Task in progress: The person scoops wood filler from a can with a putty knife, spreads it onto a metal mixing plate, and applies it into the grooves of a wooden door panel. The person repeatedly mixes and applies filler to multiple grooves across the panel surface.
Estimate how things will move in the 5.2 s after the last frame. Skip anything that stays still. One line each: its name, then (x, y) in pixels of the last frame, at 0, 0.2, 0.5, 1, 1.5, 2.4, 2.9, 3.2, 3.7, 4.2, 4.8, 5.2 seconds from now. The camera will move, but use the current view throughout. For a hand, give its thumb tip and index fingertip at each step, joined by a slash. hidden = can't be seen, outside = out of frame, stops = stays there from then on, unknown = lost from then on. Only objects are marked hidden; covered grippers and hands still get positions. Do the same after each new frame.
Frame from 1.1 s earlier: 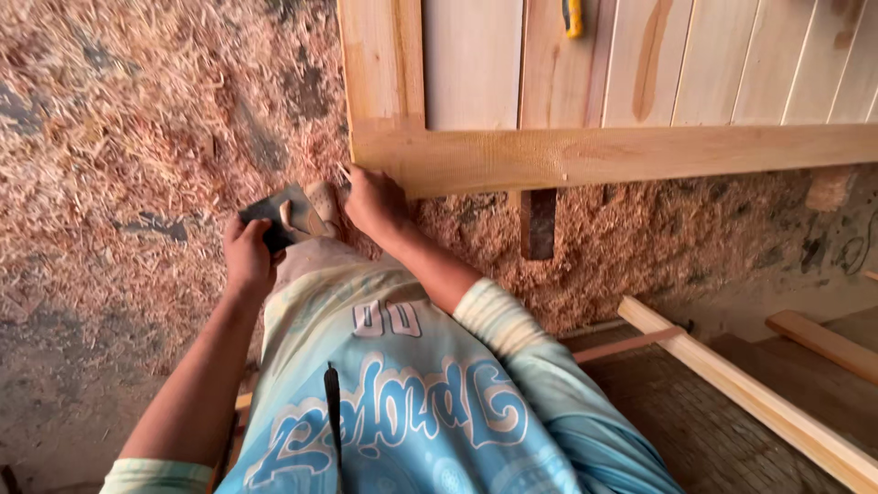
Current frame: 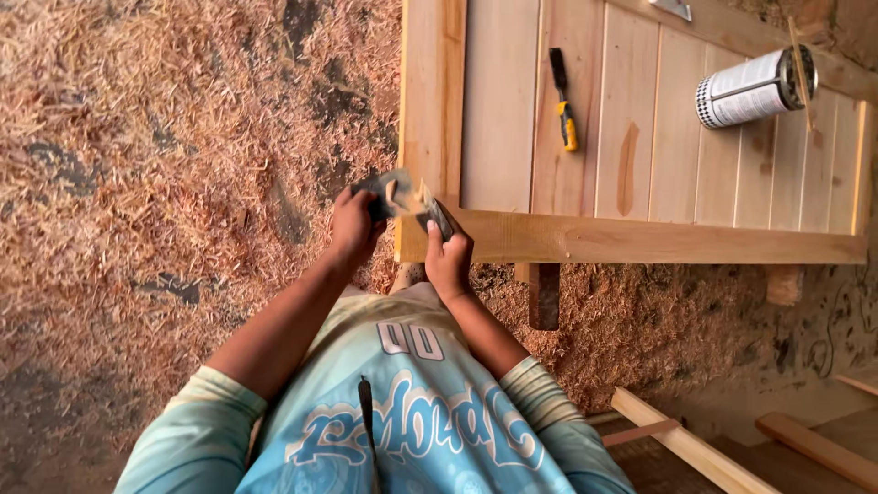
dark metal mixing plate: (388, 193) (377, 163) (380, 149) (382, 28) outside outside outside outside outside outside outside outside
dark metal scraper blade: (435, 214) (432, 213) (457, 165) outside outside outside outside outside outside outside outside outside
left hand: (372, 193)/(370, 190) (360, 166)/(357, 165) (362, 151)/(366, 142) outside outside outside outside outside outside outside outside outside
right hand: (432, 225)/(432, 210) (431, 217)/(426, 204) (457, 175)/(454, 155) (451, 1)/outside outside outside outside outside outside outside outside outside

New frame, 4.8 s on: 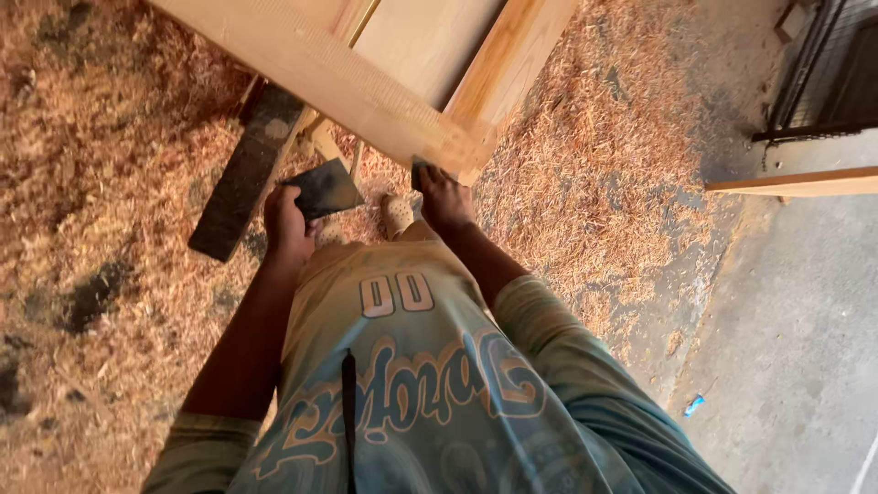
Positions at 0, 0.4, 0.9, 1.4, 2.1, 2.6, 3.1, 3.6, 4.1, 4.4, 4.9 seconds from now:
dark metal mixing plate: (324, 189) (317, 204) (317, 214) (318, 193) (331, 194) (329, 187) (351, 170) (374, 134) (314, 92) (267, 31) (321, 2)
dark metal scraper blade: (421, 174) (414, 160) (390, 138) (404, 116) (436, 134) (417, 149) (482, 169) (477, 135) (390, 23) outside outside
left hand: (295, 188)/(304, 190) (288, 198)/(297, 204) (290, 217)/(297, 223) (289, 194)/(300, 201) (306, 190)/(312, 198) (306, 180)/(312, 188) (325, 163)/(332, 166) (348, 117)/(353, 122) (287, 81)/(294, 84) (250, 32)/(256, 28) outside
right hand: (440, 179)/(421, 158) (422, 163)/(411, 155) (404, 146)/(383, 140) (413, 123)/(392, 115) (444, 139)/(423, 130) (426, 153)/(409, 147) (476, 181)/(462, 176) (485, 131)/(470, 123) (390, 22)/(386, 15) outside outside

